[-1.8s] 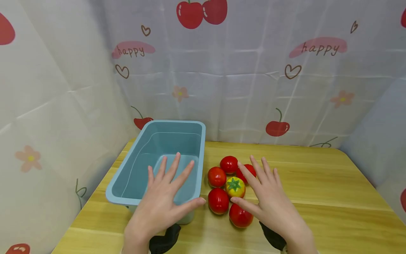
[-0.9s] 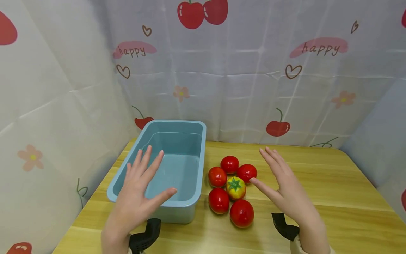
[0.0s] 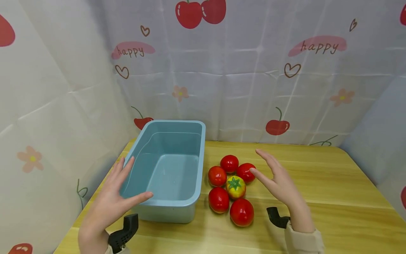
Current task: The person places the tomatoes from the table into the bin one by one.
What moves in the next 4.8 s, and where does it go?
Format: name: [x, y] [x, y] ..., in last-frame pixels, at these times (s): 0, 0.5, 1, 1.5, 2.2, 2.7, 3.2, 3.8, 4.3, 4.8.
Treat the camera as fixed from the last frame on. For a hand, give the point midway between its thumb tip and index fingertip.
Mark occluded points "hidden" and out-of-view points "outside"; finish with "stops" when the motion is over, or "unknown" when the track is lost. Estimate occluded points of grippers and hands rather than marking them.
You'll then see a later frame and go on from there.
red tomato: [246, 173] [246, 173] [246, 173] [246, 172] [247, 173] [249, 166] [241, 161] [227, 166] [208, 178] [197, 184]
left hand: [143, 175] [139, 180] [136, 180] stops
right hand: [255, 160] [252, 164] [250, 171] [248, 171] [250, 171] [251, 164] [245, 162] [232, 168] [214, 178] [204, 184]

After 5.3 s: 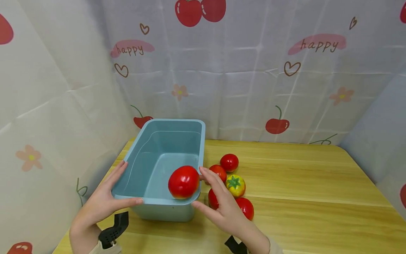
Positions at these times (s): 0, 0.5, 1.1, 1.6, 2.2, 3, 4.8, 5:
red tomato: [184, 182] [177, 165] stops
red and yellow tomato: [235, 186] [235, 186] [235, 186] [235, 186] [235, 184] [239, 181] [224, 174] [222, 175]
right hand: [198, 186] [201, 185] [217, 176] [225, 173] [230, 180] [236, 180] [223, 173] [221, 173]

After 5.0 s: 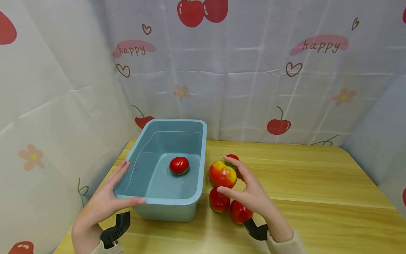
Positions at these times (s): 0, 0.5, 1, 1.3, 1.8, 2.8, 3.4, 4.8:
red and yellow tomato: [223, 175] [213, 180] [205, 181] [198, 181] [192, 176] [163, 186] stops
right hand: [222, 173] [215, 178] [205, 182] [202, 183] [199, 179] [214, 173] [219, 177] [229, 200]

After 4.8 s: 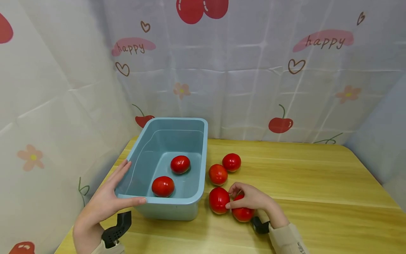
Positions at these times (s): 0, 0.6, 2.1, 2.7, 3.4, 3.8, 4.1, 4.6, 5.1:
red tomato with yellow top: [243, 210] [244, 208] [238, 188] [227, 180] [194, 177] [174, 194] stops
right hand: [230, 200] [233, 199] [231, 175] [225, 164] [197, 164] [197, 163] [206, 164] [212, 181] [218, 200]

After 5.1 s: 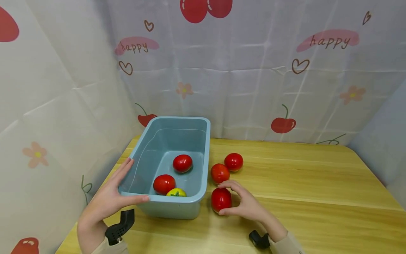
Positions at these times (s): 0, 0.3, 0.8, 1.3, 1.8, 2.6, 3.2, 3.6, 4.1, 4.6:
deep red tomato: [221, 200] [221, 200] [223, 196] [227, 183] [229, 177] [225, 170] [203, 171] [196, 173] [190, 175] [190, 188]
right hand: [220, 199] [222, 199] [224, 196] [228, 183] [231, 177] [229, 168] [209, 169] [202, 171] [193, 174] [210, 162]

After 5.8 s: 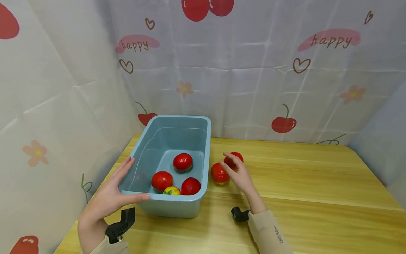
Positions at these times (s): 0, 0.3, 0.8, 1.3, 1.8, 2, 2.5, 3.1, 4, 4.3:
orange-red tomato: [219, 174] [219, 174] [219, 173] [222, 170] [226, 163] [227, 161] [227, 156] hidden [188, 177] [186, 179]
right hand: [224, 158] [220, 163] [216, 170] [219, 168] [223, 160] [224, 158] [224, 153] [217, 157] [188, 174] [186, 177]

